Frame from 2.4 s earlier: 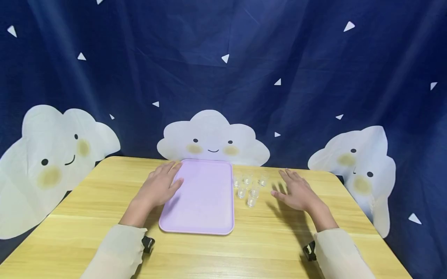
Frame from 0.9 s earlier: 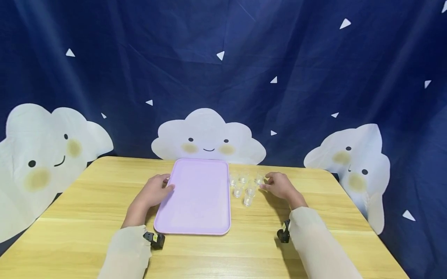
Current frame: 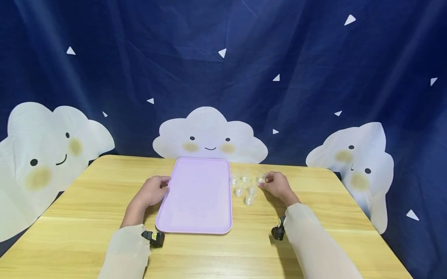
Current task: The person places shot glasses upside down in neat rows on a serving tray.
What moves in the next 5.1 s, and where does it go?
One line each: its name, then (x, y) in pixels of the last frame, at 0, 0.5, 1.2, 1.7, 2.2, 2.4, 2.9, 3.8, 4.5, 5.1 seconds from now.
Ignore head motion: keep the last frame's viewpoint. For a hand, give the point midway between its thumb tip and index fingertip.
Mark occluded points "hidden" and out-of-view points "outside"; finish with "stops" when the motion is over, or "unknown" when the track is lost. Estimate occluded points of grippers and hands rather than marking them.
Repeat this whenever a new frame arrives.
clear shot glass: (261, 178) (261, 178) (262, 177) (263, 164) (251, 153) (244, 150) (228, 149) (202, 159) (187, 171) (186, 176)
right hand: (262, 185) (261, 185) (261, 182) (261, 169) (251, 158) (246, 155) (229, 154) (198, 159) (185, 170) (182, 172)

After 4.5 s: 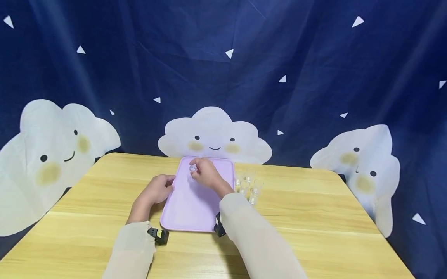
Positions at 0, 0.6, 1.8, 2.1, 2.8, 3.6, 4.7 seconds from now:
clear shot glass: (255, 191) (255, 191) (255, 191) (255, 191) (255, 191) (257, 189) (267, 182)
right hand: (189, 169) (187, 171) (230, 156) (246, 163) (261, 186) (258, 195) (265, 185)

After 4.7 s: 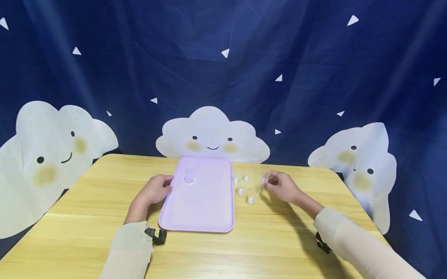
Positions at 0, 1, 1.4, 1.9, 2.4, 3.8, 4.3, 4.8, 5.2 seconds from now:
clear shot glass: (265, 181) (234, 166) (217, 168) (209, 165) (205, 167) (202, 177) stops
right hand: (263, 184) (236, 171) (220, 172) (208, 168) (203, 166) (203, 166) (223, 155) (243, 156) (253, 162)

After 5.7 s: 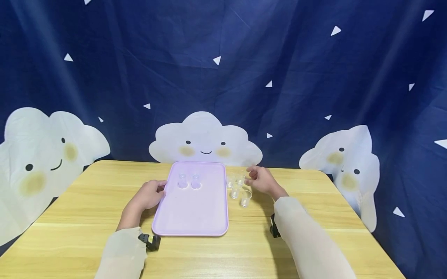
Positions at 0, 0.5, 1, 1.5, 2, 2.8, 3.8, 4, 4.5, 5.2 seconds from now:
clear shot glass: (242, 181) (242, 180) (241, 180) (241, 180) (243, 178) (245, 168) (226, 160) (222, 162) (216, 166) (210, 175)
right hand: (245, 176) (242, 182) (240, 183) (240, 185) (241, 182) (244, 172) (229, 165) (225, 165) (216, 168) (209, 174)

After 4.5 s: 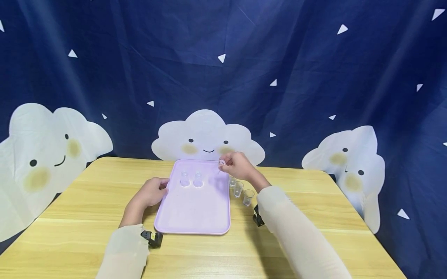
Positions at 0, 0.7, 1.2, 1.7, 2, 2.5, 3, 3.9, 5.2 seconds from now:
clear shot glass: (219, 164) (213, 173) (211, 178) stops
right hand: (218, 166) (211, 173) (209, 176) (209, 177) (209, 177) (213, 169) (227, 168) (249, 188) (250, 203)

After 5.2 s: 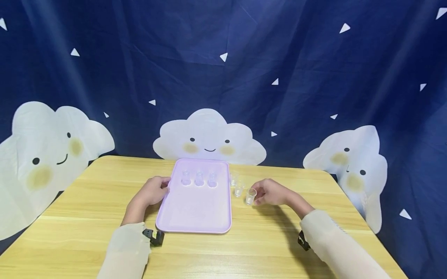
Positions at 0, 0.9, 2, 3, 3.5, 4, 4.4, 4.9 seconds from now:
clear shot glass: (251, 197) (251, 197) (248, 180) (215, 179) (199, 180) (190, 182) (188, 184) (186, 188)
right hand: (252, 202) (249, 205) (245, 187) (214, 183) (201, 183) (193, 184) (189, 184) (184, 187)

